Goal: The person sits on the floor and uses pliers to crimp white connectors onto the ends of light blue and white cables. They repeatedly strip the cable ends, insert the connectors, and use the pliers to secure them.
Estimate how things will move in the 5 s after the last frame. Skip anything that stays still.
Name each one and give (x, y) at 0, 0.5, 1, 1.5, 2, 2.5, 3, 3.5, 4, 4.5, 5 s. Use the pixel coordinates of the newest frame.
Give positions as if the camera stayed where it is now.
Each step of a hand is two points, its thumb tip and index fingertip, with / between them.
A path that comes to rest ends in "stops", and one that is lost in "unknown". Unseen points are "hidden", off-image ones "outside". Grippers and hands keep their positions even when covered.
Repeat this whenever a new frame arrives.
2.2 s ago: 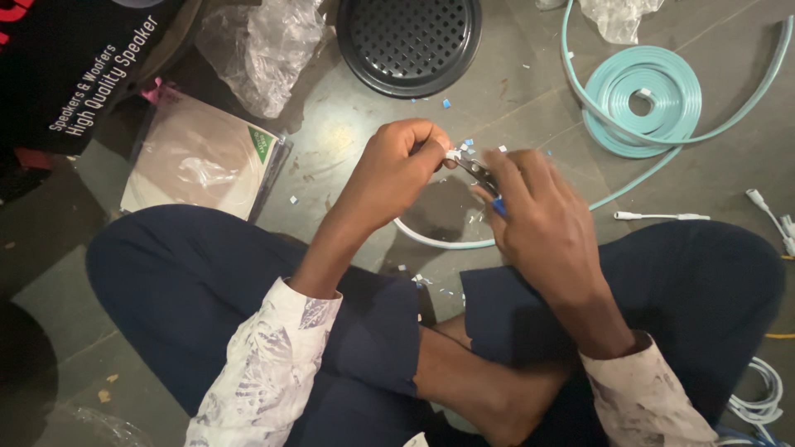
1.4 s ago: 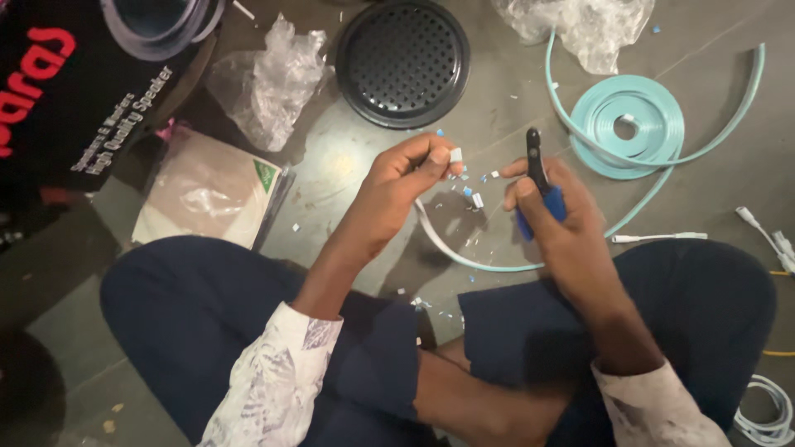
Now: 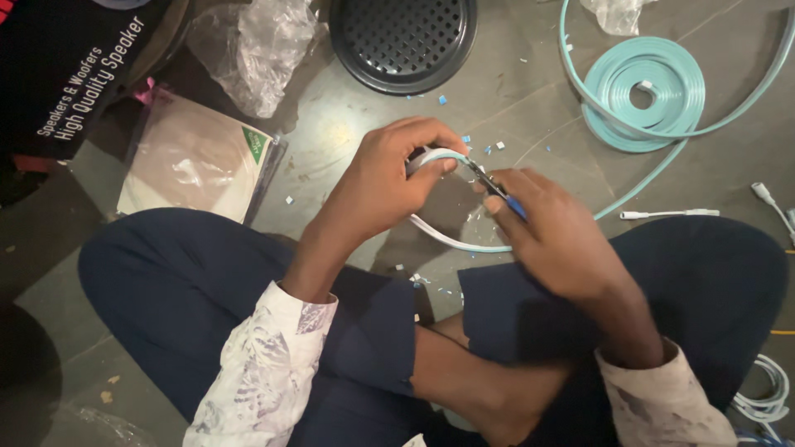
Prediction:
blue-handled pliers: (499, 192) (485, 201) (495, 200) (480, 195) (489, 201) (479, 193) (501, 198) (486, 181) (533, 212) (524, 213) (518, 206)
light blue and white cable: (484, 248) (470, 234) (476, 235) (473, 233) (468, 235) (469, 229) (471, 229) (484, 253) (487, 219) (473, 200) (498, 149)
left hand: (452, 165)/(457, 149) (444, 173)/(456, 162) (457, 164)/(464, 152) (456, 166)/(461, 152) (457, 167)/(462, 155) (456, 171)/(462, 159) (465, 169)/(472, 160) (456, 158)/(461, 155) (500, 196)/(481, 177) (496, 205)/(489, 158) (524, 287)/(484, 136)
right hand: (489, 204)/(487, 179) (481, 215)/(479, 191) (478, 208)/(486, 198) (483, 212)/(480, 187) (471, 207)/(473, 206) (478, 211)/(483, 188) (478, 202)/(489, 212) (478, 192)/(491, 184) (511, 210)/(509, 234) (522, 201)/(503, 228) (523, 189)/(500, 211)

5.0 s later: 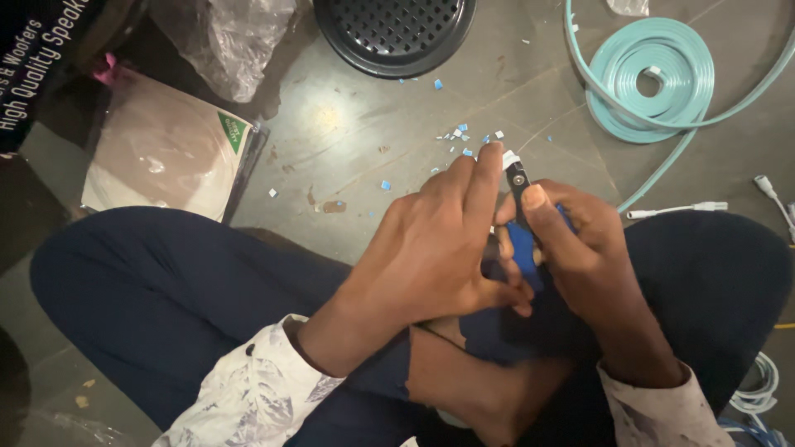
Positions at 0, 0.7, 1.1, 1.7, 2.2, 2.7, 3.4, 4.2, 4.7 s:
blue-handled pliers: (524, 217) (520, 213) (518, 217) (512, 221) (515, 221) (664, 138) (565, 164) (541, 174) (555, 169)
light blue and white cable: (507, 159) (507, 156) (482, 237) (479, 244) (481, 243) (565, 249) (521, 248) (500, 254) (520, 237)
left hand: (531, 312)/(490, 143) (542, 310)/(495, 134) (509, 291)/(497, 137) (524, 292)/(484, 153) (521, 284)/(481, 154) (536, 269)/(502, 222) (483, 176)/(481, 163) (478, 176)/(470, 167) (487, 167)/(467, 141)
right hand: (531, 200)/(504, 222) (534, 191)/(502, 219) (519, 199)/(497, 219) (516, 199)/(492, 226) (521, 196)/(495, 224) (660, 148)/(625, 147) (540, 164)/(524, 166) (500, 186)/(505, 164) (502, 190)/(513, 181)

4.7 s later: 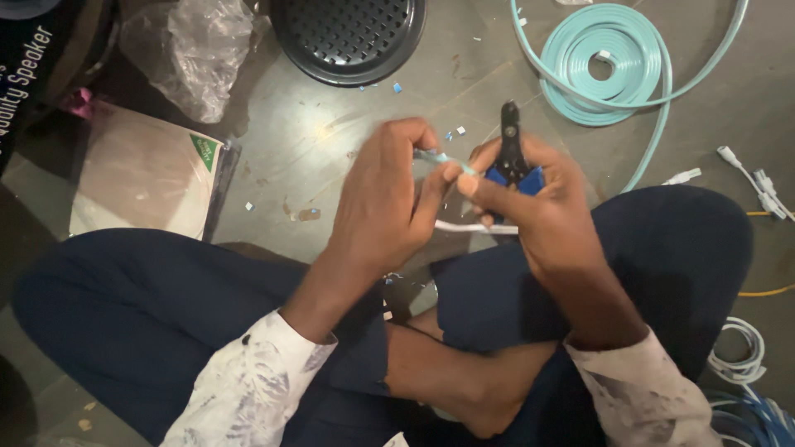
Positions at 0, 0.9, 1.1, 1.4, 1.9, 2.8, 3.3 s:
blue-handled pliers: (511, 164) (506, 168) (504, 163) (510, 164) (515, 165) (462, 180) (463, 188)
light blue and white cable: (484, 228) (480, 230) (480, 238) (474, 244) (477, 274) (450, 262) (449, 266)
left hand: (447, 166)/(427, 144) (448, 179)/(454, 176) (451, 176)/(453, 178) (474, 181)/(444, 180) (471, 185)/(458, 187) (437, 157)/(432, 163) (442, 168)/(437, 175)
right hand: (466, 187)/(475, 178) (469, 177)/(466, 173) (471, 172)/(466, 172) (478, 175)/(473, 178) (486, 172)/(479, 178) (458, 195)/(458, 160) (459, 205)/(460, 161)

